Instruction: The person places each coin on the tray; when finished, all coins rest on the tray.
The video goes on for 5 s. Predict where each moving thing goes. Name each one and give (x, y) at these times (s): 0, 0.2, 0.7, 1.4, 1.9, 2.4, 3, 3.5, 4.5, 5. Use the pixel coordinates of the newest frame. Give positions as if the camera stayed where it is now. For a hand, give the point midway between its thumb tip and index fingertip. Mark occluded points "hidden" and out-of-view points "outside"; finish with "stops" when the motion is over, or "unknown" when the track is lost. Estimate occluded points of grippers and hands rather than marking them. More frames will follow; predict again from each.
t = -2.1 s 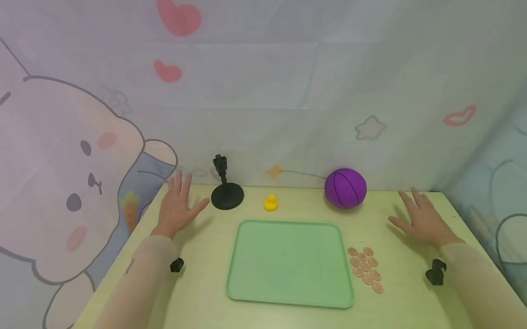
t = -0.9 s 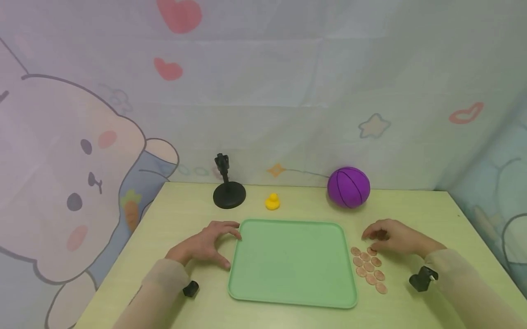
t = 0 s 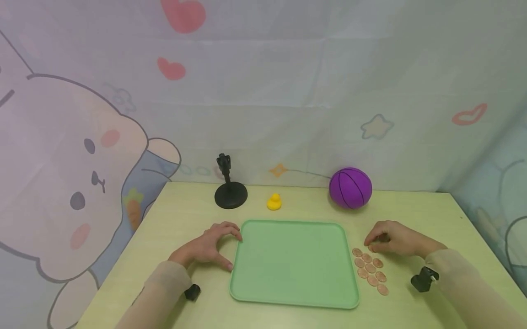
copper coin: (372, 249) (372, 249) (374, 249) (374, 246) (369, 239) (364, 233) (338, 230) (311, 231) (284, 238) (281, 240)
right hand: (360, 242) (361, 243) (363, 245) (365, 243) (365, 239) (353, 229) (330, 227) (304, 228) (278, 234) (276, 234)

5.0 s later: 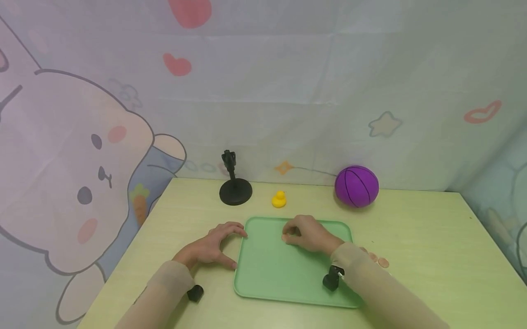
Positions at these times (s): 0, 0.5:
right hand: (280, 232) (300, 227)

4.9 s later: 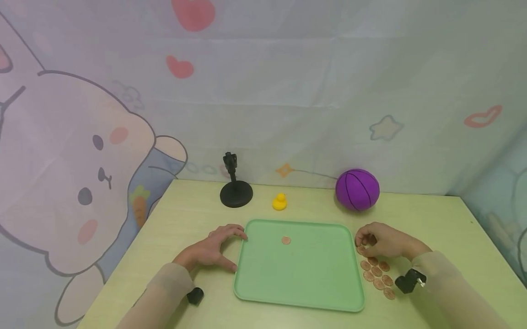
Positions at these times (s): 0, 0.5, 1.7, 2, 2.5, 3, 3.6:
copper coin: (361, 249) (361, 248) (364, 243) (364, 244) (363, 242) (355, 231) (324, 234)
right hand: (353, 246) (352, 244) (351, 241) (353, 242) (352, 238) (344, 229) (316, 230)

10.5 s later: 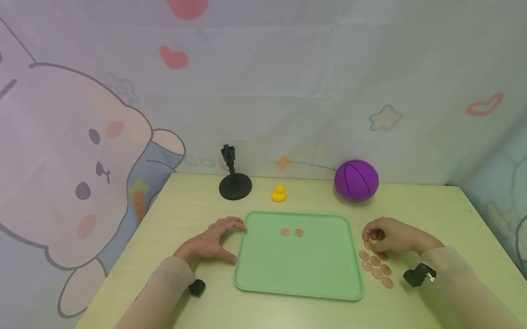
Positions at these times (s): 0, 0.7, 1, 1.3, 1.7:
copper coin: (369, 245) (369, 243) (367, 237) (366, 231) (359, 227)
right hand: (360, 241) (360, 239) (360, 235) (357, 230) (348, 224)

